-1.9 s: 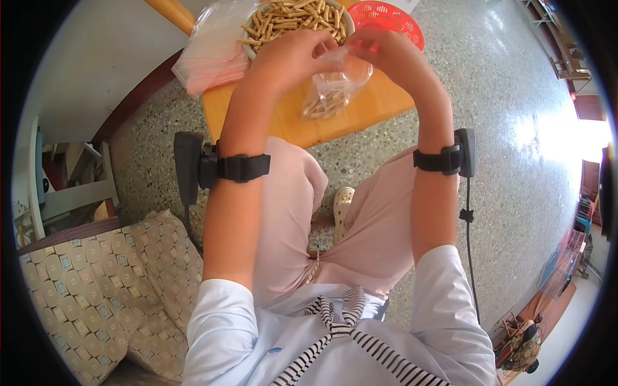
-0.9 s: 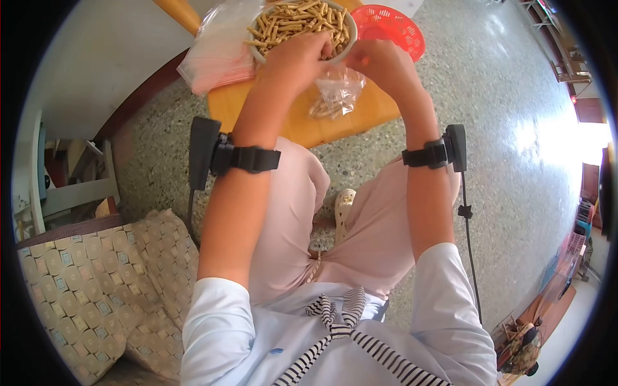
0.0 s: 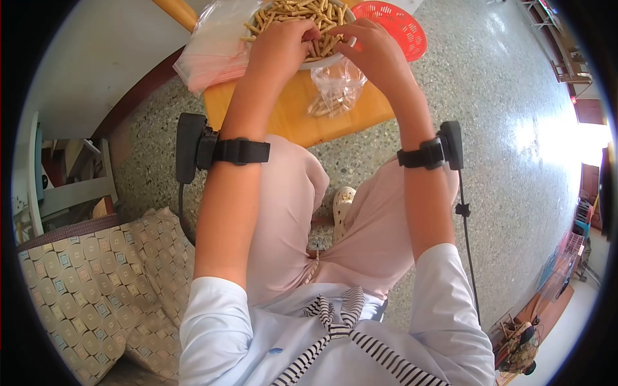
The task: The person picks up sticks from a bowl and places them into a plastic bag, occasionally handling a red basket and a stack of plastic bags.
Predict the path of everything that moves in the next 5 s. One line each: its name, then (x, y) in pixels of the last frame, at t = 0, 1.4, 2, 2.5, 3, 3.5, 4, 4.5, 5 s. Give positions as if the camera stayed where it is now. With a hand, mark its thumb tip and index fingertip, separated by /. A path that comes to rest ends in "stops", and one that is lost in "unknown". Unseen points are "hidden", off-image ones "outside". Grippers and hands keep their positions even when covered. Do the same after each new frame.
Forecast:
thin tan stick: hidden (348, 27) (347, 63) hidden hidden hidden hidden hidden hidden
thin tan stick: hidden hidden hidden hidden hidden hidden (339, 18) (331, 26) (355, 21)
left hand: (310, 46)/(312, 36) (346, 35)/(338, 23) (353, 50)/(350, 41) (332, 45)/(332, 34) (305, 52)/(308, 39) (323, 50)/(319, 41) (334, 19)/(324, 16) (329, 26)/(324, 18) (336, 30)/(331, 21)
right hand: (338, 46)/(334, 35) (349, 36)/(351, 25) (372, 42)/(377, 38) (361, 41)/(360, 34) (331, 46)/(327, 35) (328, 50)/(327, 38) (343, 30)/(344, 20) (339, 31)/(337, 21) (358, 35)/(362, 29)

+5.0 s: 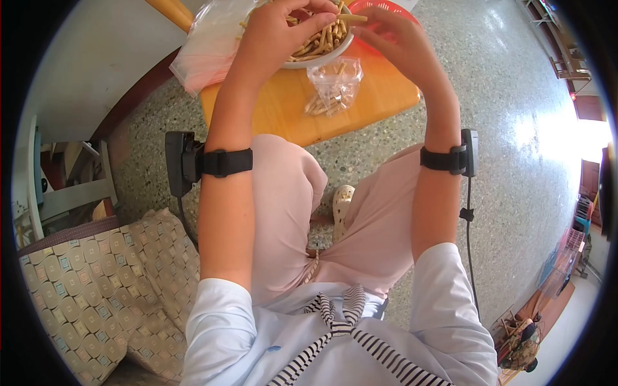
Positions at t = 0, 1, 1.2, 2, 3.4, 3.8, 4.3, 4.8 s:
thin tan stick: hidden hidden hidden (321, 30) (336, 65) (347, 74) hidden hidden
left hand: (333, 27)/(327, 18) (303, 52)/(308, 42) (303, 51)/(305, 41) (325, 40)/(323, 31) (332, 58)/(329, 50) (343, 76)/(350, 68) (304, 49)/(309, 40) (297, 53)/(296, 43)
right hand: (355, 33)/(359, 26) (360, 43)/(365, 39) (351, 43)/(353, 35) (334, 34)/(335, 25) (346, 68)/(360, 68) (354, 64)/(361, 62) (357, 41)/(367, 46) (342, 40)/(341, 33)

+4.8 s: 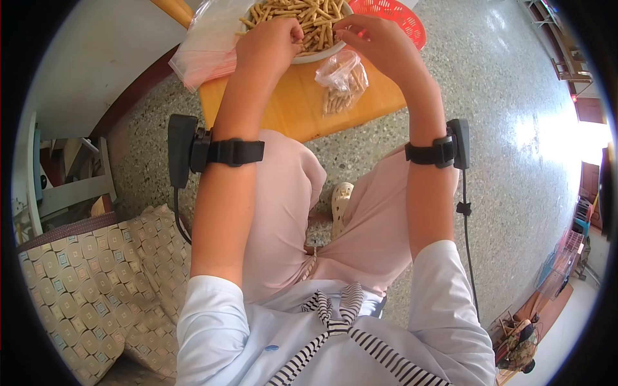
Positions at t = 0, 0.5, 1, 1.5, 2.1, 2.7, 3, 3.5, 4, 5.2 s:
clear plastic bag with sticks: (343, 82) (343, 82) (343, 82) (343, 82) (343, 82) (342, 85) (342, 86) (342, 80) (349, 76) (347, 64)
thin tan stick: hidden hidden hidden hidden (338, 7) (334, 56) (345, 64) (338, 54) (337, 53) hidden
left hand: (296, 48)/(296, 39) (298, 45)/(300, 37) (327, 21)/(329, 13) (343, 17)/(347, 7) (330, 11)/outside (325, 50)/(322, 45) (334, 62)/(335, 56) (328, 59)/(324, 43) (331, 63)/(334, 40) (302, 47)/(305, 33)
right hand: (342, 35)/(341, 29) (340, 38)/(341, 31) (323, 41)/(323, 26) (333, 26)/(336, 21) (342, 13)/(345, 5) (352, 60)/(347, 52) (350, 60)/(352, 57) (355, 49)/(362, 50) (362, 49)/(363, 46) (363, 30)/(365, 25)

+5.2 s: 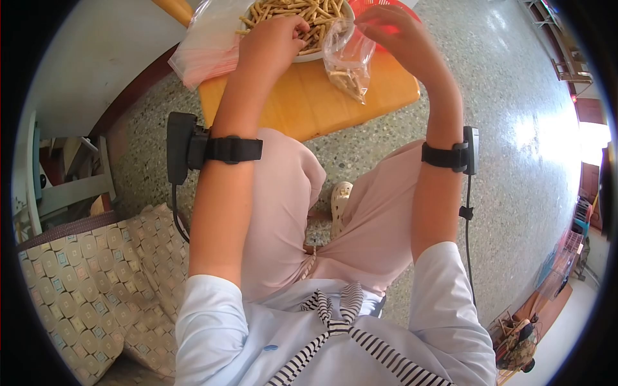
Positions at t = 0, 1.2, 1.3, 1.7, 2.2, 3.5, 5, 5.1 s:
thin tan stick: hidden hidden (344, 10) (333, 15) (327, 13) hidden hidden hidden
left hand: (303, 45)/(306, 32) (350, 21)/(346, 9) (339, 14)/(333, 5) (329, 20)/(323, 12) (334, 19)/(331, 9) (308, 46)/(308, 38) (338, 20)/(330, 9) (344, 22)/(333, 11)
right hand: (364, 29)/(366, 24) (347, 24)/(350, 17) (354, 15)/(356, 8) (341, 22)/(345, 10) (339, 21)/(338, 8) (356, 34)/(361, 27) (356, 16)/(358, 5) (353, 17)/(354, 8)

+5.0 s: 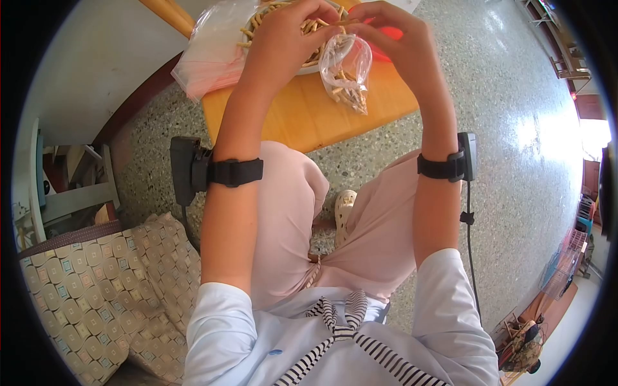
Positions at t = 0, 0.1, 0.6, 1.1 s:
thin tan stick: (343, 23) (341, 25) (353, 27) (341, 68)
right hand: (355, 28)/(356, 17) (351, 30)/(352, 20) (371, 33)/(370, 25) (358, 59)/(355, 46)

